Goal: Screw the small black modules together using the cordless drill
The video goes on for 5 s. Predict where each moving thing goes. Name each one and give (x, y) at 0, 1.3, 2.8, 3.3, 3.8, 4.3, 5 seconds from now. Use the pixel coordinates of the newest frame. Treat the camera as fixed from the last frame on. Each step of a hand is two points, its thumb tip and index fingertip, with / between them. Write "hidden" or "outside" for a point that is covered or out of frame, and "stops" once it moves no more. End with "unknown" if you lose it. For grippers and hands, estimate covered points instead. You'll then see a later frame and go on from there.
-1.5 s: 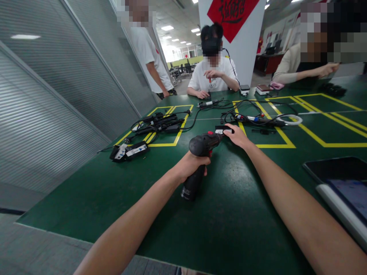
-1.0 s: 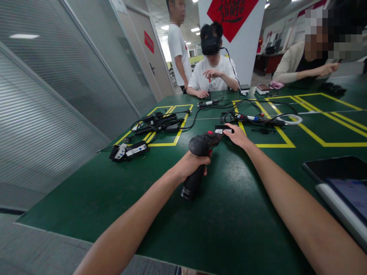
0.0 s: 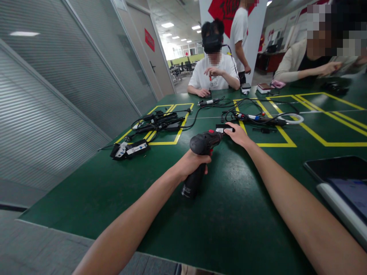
black and red cordless drill: (200, 157) (214, 181) (213, 184) stops
small black module with white label: (224, 129) (224, 130) (223, 132) (223, 134) (222, 132) (216, 133) (220, 131)
left hand: (214, 161)/(215, 152) (214, 192)/(216, 175) (212, 141)/(213, 133) (221, 139)/(223, 131) (219, 136)/(220, 127) (224, 140)/(220, 127) (216, 133)/(217, 130)
right hand: (225, 130)/(225, 123) (229, 128)/(226, 124) (228, 130)/(224, 126) (225, 131)/(222, 126) (225, 118)/(220, 117) (217, 120)/(212, 122) (224, 134)/(222, 129)

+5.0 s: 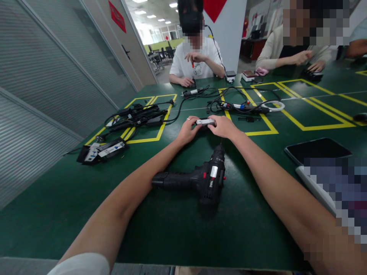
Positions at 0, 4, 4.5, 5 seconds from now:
small black module with white label: (205, 123) hidden hidden (66, 192)
right hand: (209, 126)/(207, 121) (222, 117)/(219, 129) (223, 118)/(219, 129) (200, 138)/(190, 133)

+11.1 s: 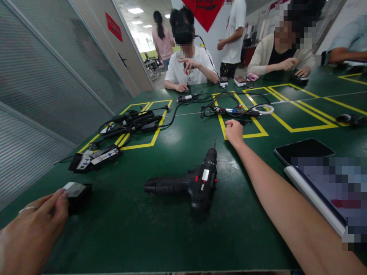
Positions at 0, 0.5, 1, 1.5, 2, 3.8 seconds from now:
black and red cordless drill: (193, 183) (193, 183) (193, 183) (193, 183) (193, 183) (162, 165)
small black module with white label: hidden hidden (93, 190) (178, 138) (206, 129) (207, 129)
right hand: (230, 125)/(225, 123) (230, 125)/(225, 123) (230, 125)/(225, 123) (229, 124)/(224, 123) (207, 133)/(207, 125) (209, 126)/(212, 119)

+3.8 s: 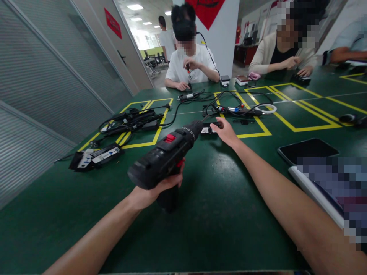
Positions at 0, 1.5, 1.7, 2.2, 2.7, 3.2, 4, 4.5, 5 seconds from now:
black and red cordless drill: (166, 164) (175, 157) (176, 159) (177, 158) (177, 158) (177, 157) (178, 157) (190, 157) (184, 156)
left hand: (178, 177)/(184, 159) (187, 163)/(192, 155) (188, 163)/(194, 156) (190, 163)/(194, 158) (192, 163)/(194, 159) (191, 162)/(194, 158) (192, 163)/(195, 158) (206, 162)/(204, 158) (198, 161)/(199, 155)
right hand: (212, 125)/(215, 118) (209, 130)/(211, 121) stops

